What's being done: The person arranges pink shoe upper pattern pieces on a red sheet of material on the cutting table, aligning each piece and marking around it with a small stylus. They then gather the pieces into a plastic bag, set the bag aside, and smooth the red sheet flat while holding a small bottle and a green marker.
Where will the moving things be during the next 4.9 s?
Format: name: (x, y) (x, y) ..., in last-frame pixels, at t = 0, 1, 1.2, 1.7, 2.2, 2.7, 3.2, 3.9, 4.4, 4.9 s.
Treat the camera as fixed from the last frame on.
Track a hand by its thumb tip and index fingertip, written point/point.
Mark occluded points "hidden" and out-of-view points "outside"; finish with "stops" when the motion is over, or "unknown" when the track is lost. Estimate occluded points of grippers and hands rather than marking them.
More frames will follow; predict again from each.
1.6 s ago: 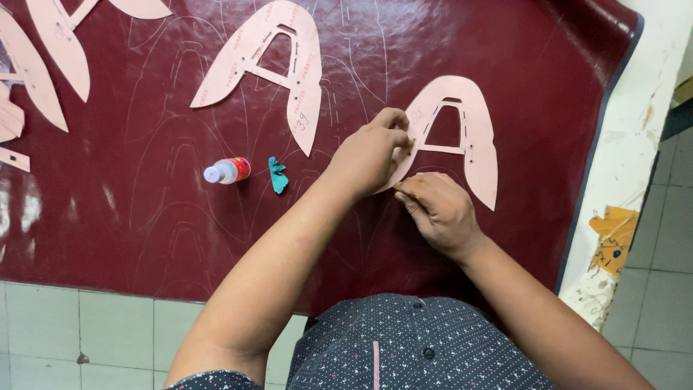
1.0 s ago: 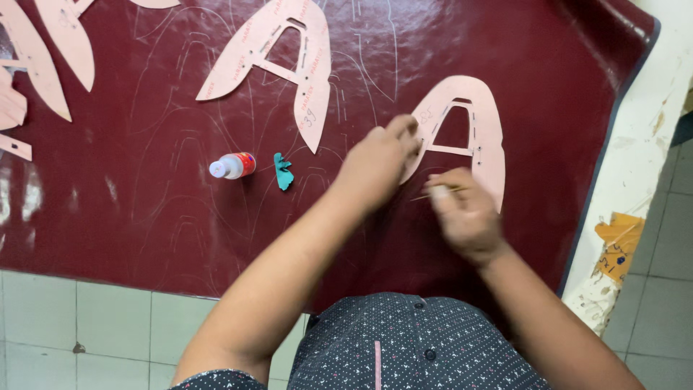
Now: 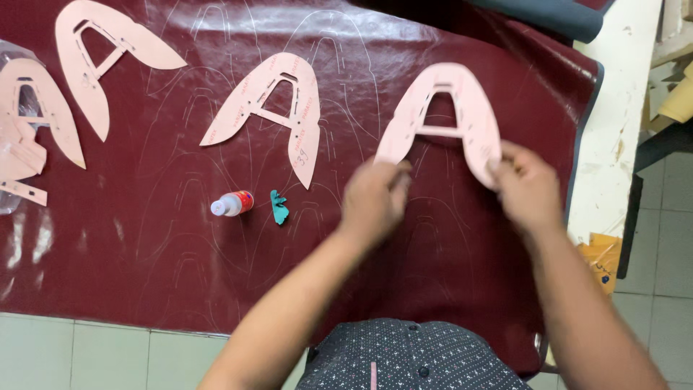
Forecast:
pink shoe upper pattern marked 38: (441, 114) (447, 80) stops
left hand: (406, 179)/(405, 165) (387, 127)/(394, 98) (387, 127)/(394, 97) (385, 123)/(395, 97) (387, 131)/(394, 100) (386, 128)/(395, 99) (384, 121)/(396, 97) (386, 121)/(396, 98) (388, 126)/(395, 98) (383, 119)/(397, 97)
right hand: (492, 165)/(493, 147) (494, 143)/(499, 123) stops

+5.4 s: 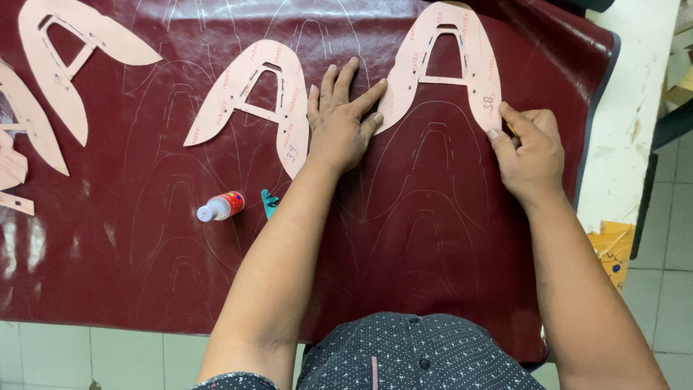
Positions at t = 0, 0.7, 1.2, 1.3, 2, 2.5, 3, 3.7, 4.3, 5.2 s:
thin brass marking stylus: (513, 136) (507, 127) hidden hidden hidden (427, 1) (491, 10) (525, 140) (491, 78) (468, 14)
left hand: (382, 119)/(387, 86) (448, 131)/(433, 99) (476, 146)/(477, 95) (466, 147)/(467, 101) (470, 154)/(468, 114) (473, 146)/(475, 90) (476, 143)/(478, 89) (477, 143)/(461, 79) (475, 144)/(442, 79) (476, 146)/(455, 80)
right hand: (492, 134)/(500, 110) (490, 132)/(498, 107) (473, 62)/(469, 58) (421, 77)/(420, 75) (369, 85)/(376, 82) outside outside/(499, 3) (527, 135)/(531, 136) (490, 73)/(493, 72) (460, 13)/(464, 13)

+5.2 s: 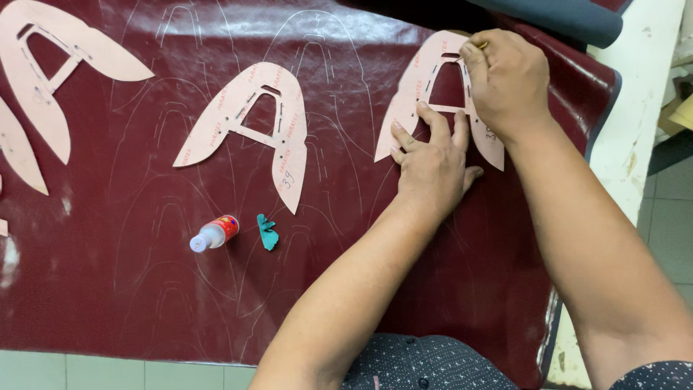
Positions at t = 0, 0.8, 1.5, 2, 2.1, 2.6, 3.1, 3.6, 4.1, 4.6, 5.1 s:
thin brass marking stylus: (476, 48) (472, 50) (490, 56) (495, 75) (495, 77) (506, 98) (505, 118) (497, 116) (453, 106) (451, 102) (451, 68)
right hand: (468, 47)/(473, 47) (473, 46)/(470, 48) (497, 52)/(493, 55) (500, 68)/(499, 76) (497, 75)/(496, 81) (512, 92)/(509, 99) (511, 116)/(509, 120) (498, 112)/(500, 115) (457, 102)/(455, 103) (449, 100)/(448, 102) (451, 63)/(452, 66)

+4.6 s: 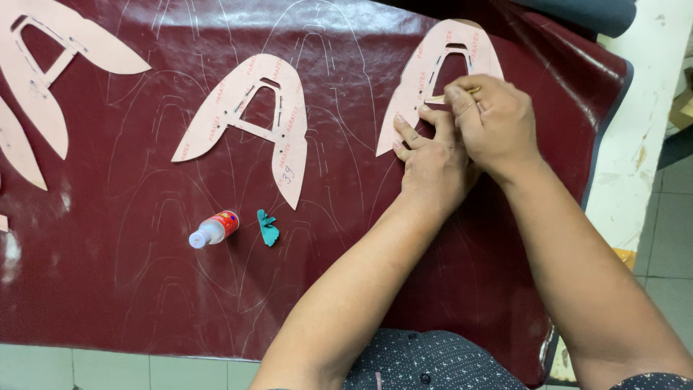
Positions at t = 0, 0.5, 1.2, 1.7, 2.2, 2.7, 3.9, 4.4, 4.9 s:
thin brass marking stylus: (455, 94) (455, 58) (480, 34) (493, 39) (444, 80) (439, 94) (417, 158) (414, 148) (459, 97)
left hand: (479, 161)/(457, 107) (482, 169)/(461, 102) (484, 169)/(462, 101) (485, 169)/(462, 102) (481, 172)/(458, 112) (482, 157)/(442, 99) (385, 128)/(400, 111) stops
right hand: (453, 92)/(452, 94) (456, 53)/(457, 56) (487, 30)/(483, 34) (495, 37)/(495, 39) (441, 71)/(444, 71) (432, 93)/(435, 92) (415, 163)/(406, 153) (408, 153)/(408, 146) (460, 95)/(455, 93)

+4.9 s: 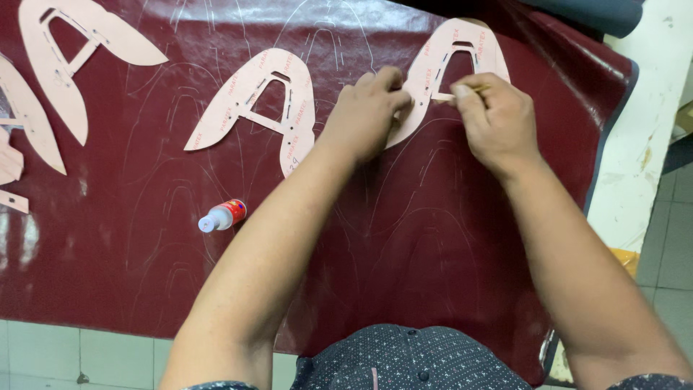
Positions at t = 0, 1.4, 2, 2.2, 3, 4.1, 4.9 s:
pink shoe upper pattern marked 38: (457, 77) (376, 267) stops
thin brass marking stylus: (463, 93) hidden (495, 350) (495, 264) (484, 130) (500, 23) (507, 301)
left hand: (396, 121)/(405, 110) (299, 336)/(292, 307) (299, 330)/(279, 303) (294, 331)/(277, 303) (296, 321)/(281, 293) (298, 317)/(282, 289) (337, 326)/(304, 290)
right hand: (464, 91)/(460, 88) (523, 356)/(526, 341) (489, 345)/(473, 346) (478, 262)/(463, 257) (466, 129)/(467, 126) (478, 12)/(481, 10) (500, 302)/(496, 282)

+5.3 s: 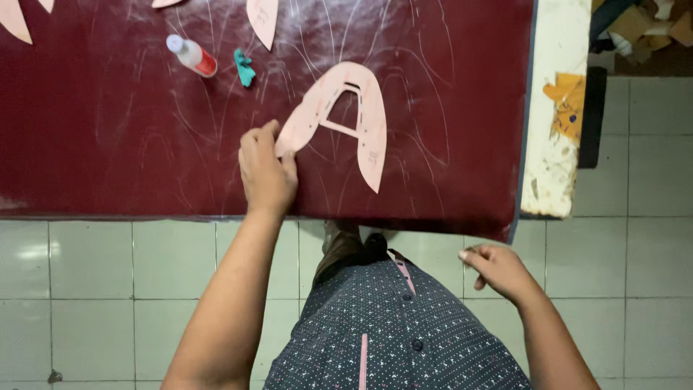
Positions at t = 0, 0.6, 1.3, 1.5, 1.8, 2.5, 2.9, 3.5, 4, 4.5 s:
pink shoe upper pattern marked 38: (342, 115) (312, 101) (95, 263) (74, 259) (246, 192) (403, 159) (411, 140) (397, 100) stops
thin brass marking stylus: (475, 175) (482, 250) hidden hidden hidden hidden (457, 188) hidden hidden hidden
small white bottle with red label: (193, 56) (193, 56) (193, 56) (193, 56) (193, 56) (193, 56) (193, 56) (396, 105) (578, 13) (561, 23)
glossy dark red sheet: (281, 97) (271, 74) (258, 73) stops
small teal-green piece: (245, 68) (245, 68) (245, 68) (245, 68) (245, 68) (245, 68) (245, 68) (245, 68) (245, 68) (232, 63)
left hand: (288, 154)/(275, 124) (285, 162)/(285, 159) (168, 238)/(176, 233) (167, 236)/(176, 228) (257, 252)/(260, 242) (215, 194)/(205, 178) (187, 72)/(128, 34) (399, 112)/(398, 83) (266, 74)/(240, 36) (228, 61)/(222, 54)
right hand: (461, 253)/(468, 263) (492, 237)/(492, 237) (455, 236)/(454, 239) (446, 231)/(442, 246) (405, 263)/(414, 254) (418, 206)/(421, 206) (431, 182)/(437, 172) (402, 124)/(407, 77) (549, 14)/outside (429, 146)/(461, 118)

